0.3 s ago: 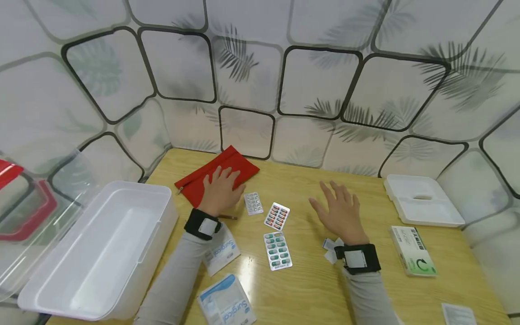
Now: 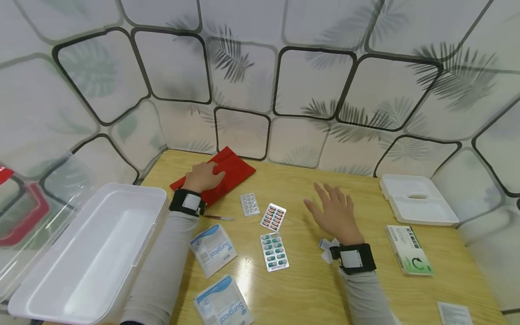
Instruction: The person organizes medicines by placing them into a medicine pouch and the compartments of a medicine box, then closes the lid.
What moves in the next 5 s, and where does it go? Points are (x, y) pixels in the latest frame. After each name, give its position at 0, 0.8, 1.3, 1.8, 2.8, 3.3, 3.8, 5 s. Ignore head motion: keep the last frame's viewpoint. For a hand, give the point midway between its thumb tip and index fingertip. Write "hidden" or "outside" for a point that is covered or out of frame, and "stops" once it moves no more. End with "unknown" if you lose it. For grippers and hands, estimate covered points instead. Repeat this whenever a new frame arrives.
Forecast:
red zipper pouch: (219, 175) (219, 178) (219, 179) (225, 174) (220, 173) (208, 171) (199, 184) (192, 198)
white and blue surgical packet: (223, 303) (223, 303) (223, 303) (223, 303) (223, 303) (223, 303) (222, 304) (223, 283)
left hand: (221, 170) (197, 171) (194, 170) (203, 159) (210, 140) (199, 139) (191, 155) (184, 169)
right hand: (311, 193) (309, 195) (308, 196) (306, 197) (289, 199) (248, 254) (231, 294) (235, 273)

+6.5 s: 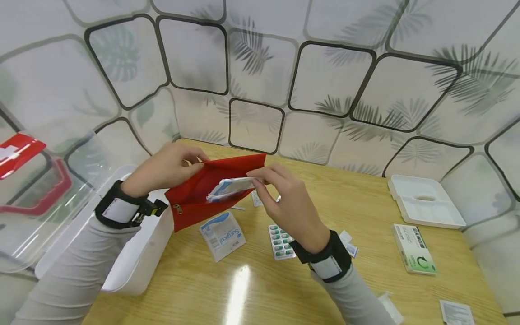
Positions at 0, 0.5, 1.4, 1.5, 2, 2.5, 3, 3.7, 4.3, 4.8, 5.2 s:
white and blue surgical packet: (233, 187) (226, 190) (225, 204) (224, 205) (229, 198) (226, 197) stops
green capsule blister pack: (282, 243) (282, 243) (282, 243) (282, 243) (282, 243) (282, 243) (280, 241) (278, 241) (276, 237) (271, 218) (263, 206)
left hand: (206, 164) (208, 170) (213, 172) (213, 172) (209, 172) (205, 172) stops
right hand: (250, 182) (238, 186) (233, 197) (234, 197) (259, 194) (284, 227) (282, 237) (284, 246) (279, 237) (273, 220) (266, 208)

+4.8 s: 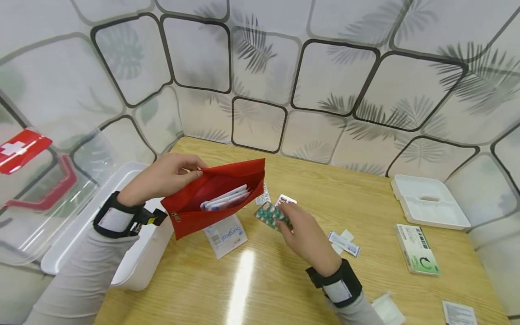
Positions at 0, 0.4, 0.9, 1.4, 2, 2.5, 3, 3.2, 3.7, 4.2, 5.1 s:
green capsule blister pack: (272, 216) (264, 203) (246, 190) (227, 193) (218, 207) (216, 204) (217, 196) stops
red capsule blister pack: (286, 201) (286, 201) (286, 201) (286, 201) (286, 201) (286, 201) (286, 201) (286, 201) (280, 205) (279, 204) (277, 193)
right hand: (274, 218) (268, 206) (253, 194) (236, 192) (226, 204) (229, 207) (272, 200) (283, 199) (284, 208) (284, 205) (286, 190)

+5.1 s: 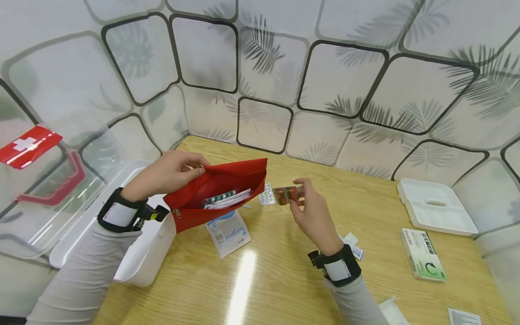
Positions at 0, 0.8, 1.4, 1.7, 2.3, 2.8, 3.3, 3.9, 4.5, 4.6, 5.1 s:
red zipper pouch: (215, 193) (219, 198) (219, 200) (220, 201) (219, 205) (220, 204) (214, 194) (213, 186) stops
green capsule blister pack: (220, 197) (225, 202) (224, 207) (224, 209) (225, 213) (225, 210) (220, 200) (218, 191) stops
red capsule blister pack: (285, 195) (254, 188) (238, 203) (235, 205) (236, 209) (236, 206) (230, 191) (230, 181) (227, 178) (227, 178) (230, 182)
white and blue surgical packet: (228, 233) (228, 233) (228, 233) (228, 233) (228, 233) (228, 233) (228, 233) (228, 233) (235, 234) (238, 234) (248, 215)
left hand: (207, 170) (214, 175) (215, 179) (216, 180) (215, 183) (215, 182) (205, 172) (201, 164) stops
right hand: (291, 191) (256, 190) (238, 199) (237, 201) (238, 206) (239, 204) (267, 194) (247, 224) (249, 226) (250, 224) (258, 209)

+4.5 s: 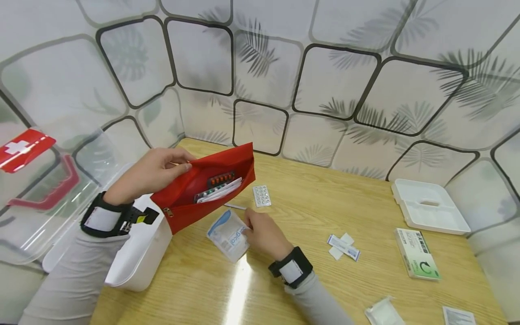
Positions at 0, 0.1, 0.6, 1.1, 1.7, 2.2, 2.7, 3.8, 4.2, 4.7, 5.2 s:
red zipper pouch: (206, 186) (205, 186) (208, 190) (209, 192) (212, 198) (212, 199) (215, 201) (212, 193) (209, 187) (207, 183) (206, 184)
green capsule blister pack: (211, 190) (211, 191) (213, 194) (213, 199) (218, 204) (221, 207) (219, 211) (216, 201) (214, 194) stops
white and blue surgical packet: (230, 236) (232, 235) (239, 214) (231, 193) (221, 196) (225, 200) (217, 208) (218, 196) (217, 189) stops
left hand: (193, 165) (193, 165) (196, 168) (199, 171) (206, 177) (208, 179) (212, 182) (203, 170) (197, 164) stops
right hand: (245, 228) (246, 226) (254, 211) (250, 187) (240, 190) (241, 193) (233, 205) (271, 179) (272, 183) (264, 195) (268, 194)

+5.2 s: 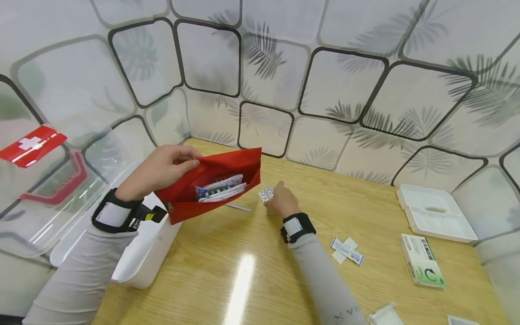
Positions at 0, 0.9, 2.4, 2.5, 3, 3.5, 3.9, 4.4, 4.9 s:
red zipper pouch: (210, 183) (213, 188) (220, 202) (220, 202) (220, 202) (220, 199) (218, 192) (210, 180) (208, 176)
white and blue surgical packet: (220, 184) (222, 188) (219, 204) (219, 204) (217, 204) (223, 200) (227, 192) (220, 177) (218, 173)
small silver tablet blister pack: (266, 194) (273, 196) (223, 212) (222, 213) (221, 210) (223, 209) (224, 202) (217, 187) (216, 182)
left hand: (201, 162) (203, 165) (214, 181) (215, 181) (216, 180) (215, 178) (209, 171) (198, 157) (197, 154)
right hand: (272, 196) (278, 197) (235, 211) (234, 213) (235, 212) (239, 210) (272, 192) (270, 194) (249, 205)

